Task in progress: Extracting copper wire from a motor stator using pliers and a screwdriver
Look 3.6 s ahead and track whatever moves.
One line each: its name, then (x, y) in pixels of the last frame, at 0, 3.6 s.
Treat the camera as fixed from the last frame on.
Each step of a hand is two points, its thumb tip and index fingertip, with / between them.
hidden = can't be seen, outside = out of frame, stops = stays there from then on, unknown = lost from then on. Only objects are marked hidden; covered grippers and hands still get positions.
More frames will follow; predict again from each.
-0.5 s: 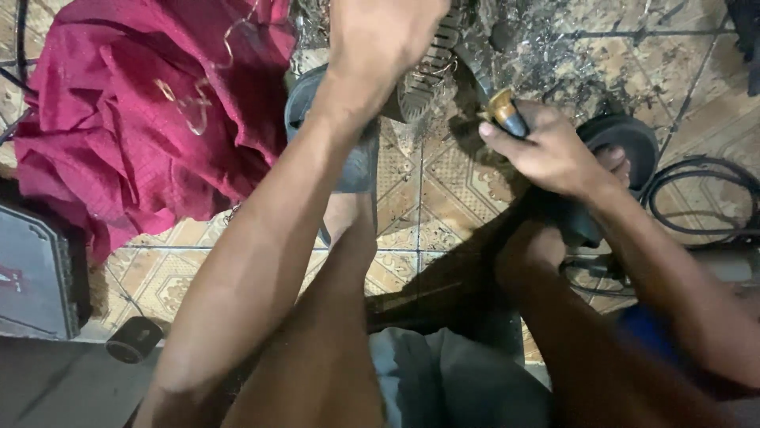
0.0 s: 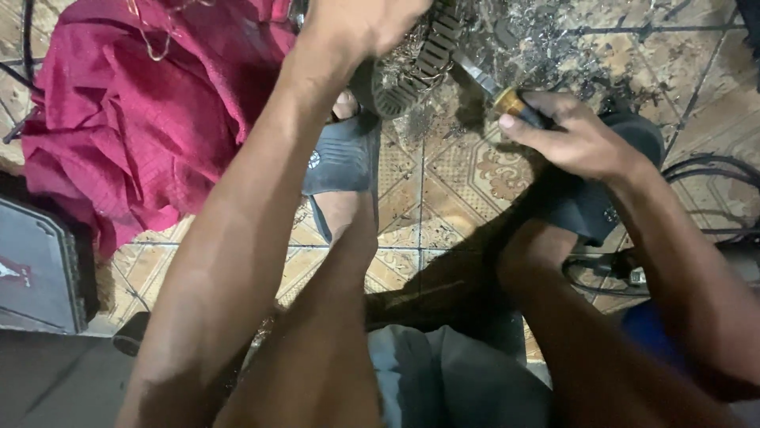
yellow and black handled pliers: (505, 99) (505, 127)
left hand: (430, 15)/(424, 42) (440, 4)/outside
right hand: (490, 120)/(499, 137) (494, 157)/(500, 151)

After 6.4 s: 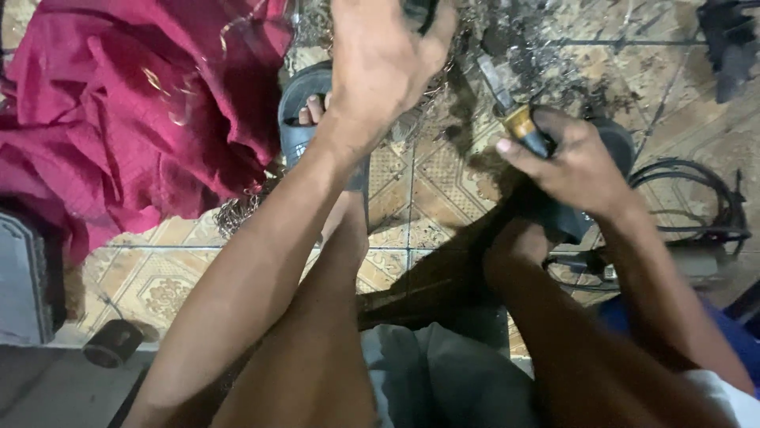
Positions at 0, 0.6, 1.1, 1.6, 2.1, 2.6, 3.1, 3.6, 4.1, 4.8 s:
yellow and black handled pliers: (514, 117) outside (493, 146) (486, 129) (471, 141) (480, 130) (482, 129) (477, 141) (485, 107) (540, 119)
motor stator with copper windings: (418, 30) (382, 22) (423, 59) (416, 36) (416, 51) (413, 41) (414, 44) (417, 46) (418, 50) (408, 31)
left hand: (443, 5)/outside (403, 10)/outside (442, 53)/(448, 36) (442, 30)/(447, 16) (439, 34)/(445, 24) (438, 30)/(442, 20) (437, 38)/(438, 26) (439, 37)/(444, 25) (443, 42)/(442, 26) (434, 8)/(434, 5)
right hand: (503, 147)/(512, 150) (534, 233)/(550, 224) (482, 181)/(511, 151) (487, 152)/(508, 135) (473, 147)/(470, 139) (467, 156)/(471, 147) (471, 160)/(472, 145) (464, 134)/(457, 143) (479, 156)/(492, 150) (499, 142)/(548, 107)

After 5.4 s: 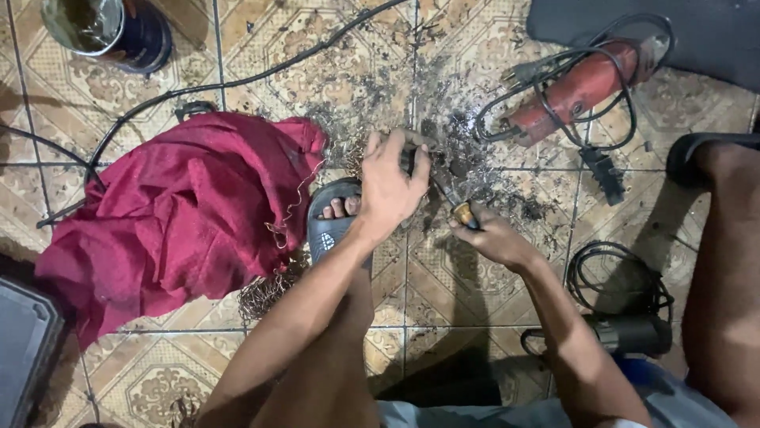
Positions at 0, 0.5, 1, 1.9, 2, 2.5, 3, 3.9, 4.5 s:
yellow and black handled pliers: (460, 209) (460, 211) (453, 225) (456, 219) (456, 220) (449, 205) (445, 210) (467, 206) (455, 204)
right hand: (454, 227)/(464, 229) (444, 235)/(453, 237) (450, 228)/(443, 234) (446, 244)/(455, 240) (450, 248)/(457, 243) (451, 222)/(461, 216) (441, 226)/(469, 202) (454, 230)/(454, 231) (474, 245)/(469, 186)

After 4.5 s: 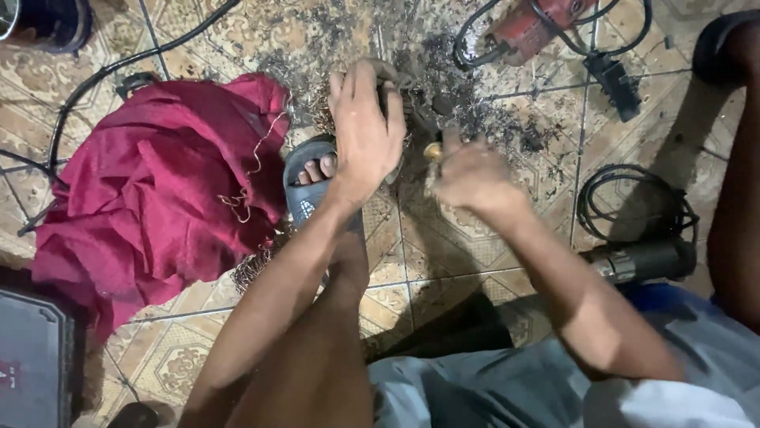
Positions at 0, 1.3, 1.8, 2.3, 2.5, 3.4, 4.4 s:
yellow and black handled pliers: (433, 149) (452, 133) (449, 153) (449, 135) (466, 145) (450, 155) (446, 160)
right hand: (458, 193)/(449, 126) (487, 137)/(470, 119) (442, 177)/(441, 164) (474, 160)/(459, 128) (460, 169)/(457, 138) (452, 179)/(449, 143) (439, 184)/(444, 172)

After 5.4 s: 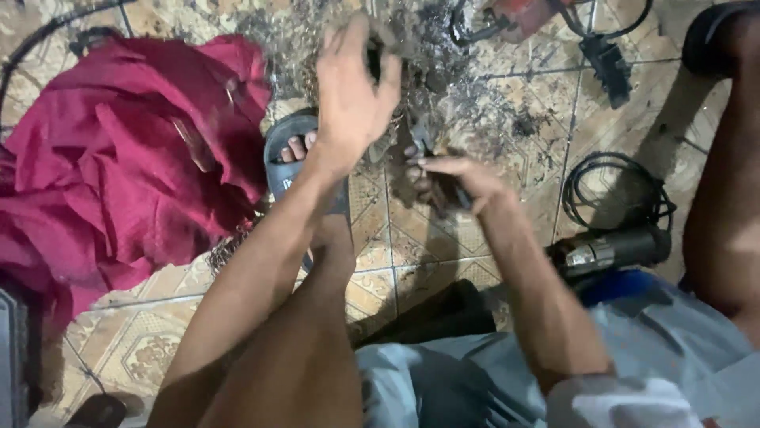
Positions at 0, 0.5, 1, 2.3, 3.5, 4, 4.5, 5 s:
yellow and black handled pliers: (432, 166) (445, 146) (432, 114) (453, 152) (437, 144) (447, 151) (450, 144) (444, 142)
left hand: (383, 57)/(390, 46) (382, 61)/(388, 49) (383, 64)/(387, 49) (390, 51)/(397, 43) (387, 37)/(390, 27) (378, 39)/(388, 24) (380, 38)/(386, 29) (376, 39)/(385, 31)
right hand: (419, 167)/(411, 167) (436, 162)/(448, 118) (446, 148)/(441, 116) (429, 165)/(441, 145) (442, 177)/(447, 174) (423, 166)/(424, 170) (433, 148)/(439, 143) (432, 149)/(436, 162)

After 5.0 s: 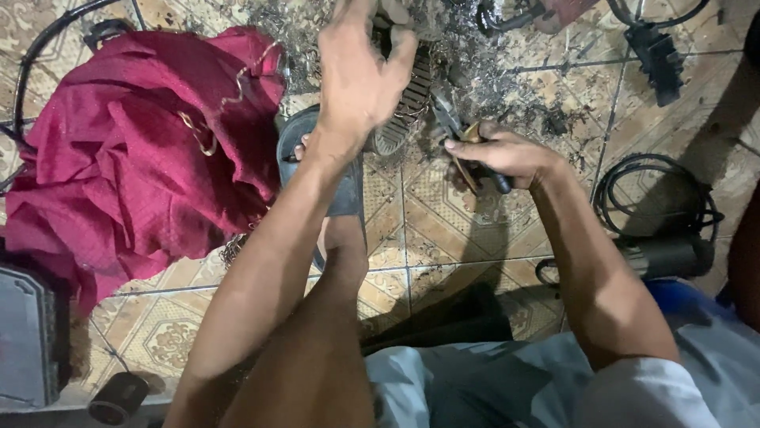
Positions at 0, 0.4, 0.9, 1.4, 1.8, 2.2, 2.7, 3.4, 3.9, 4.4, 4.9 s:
yellow and black handled pliers: (464, 140) (468, 110) (475, 148) (468, 132) (469, 141) (487, 130) (483, 113) (471, 123) (471, 123) (475, 115) (466, 91)
motor stator with copper windings: (394, 65) (397, 55) (381, 51) (397, 64) (397, 64) (398, 63) (394, 61) (399, 73) (403, 67) (387, 55) (402, 55)
left hand: (392, 31)/(401, 22) (416, 32)/(411, 33) (395, 37)/(398, 30) (407, 33)/(401, 30) (403, 33)/(402, 25) (399, 33)/(400, 23) (400, 39)/(401, 30) (407, 38)/(411, 23) (401, 37)/(401, 30) (398, 38)/(405, 28) (414, 35)/(414, 26)
right hand: (451, 149)/(455, 161) (488, 118)/(472, 83) (452, 162)/(490, 144) (461, 157)/(468, 112) (449, 159)/(446, 157) (466, 151)/(477, 122) (465, 138)/(471, 91) (471, 147)/(467, 91) (462, 147)/(459, 93) (449, 137)/(469, 92) (486, 110)/(494, 86)

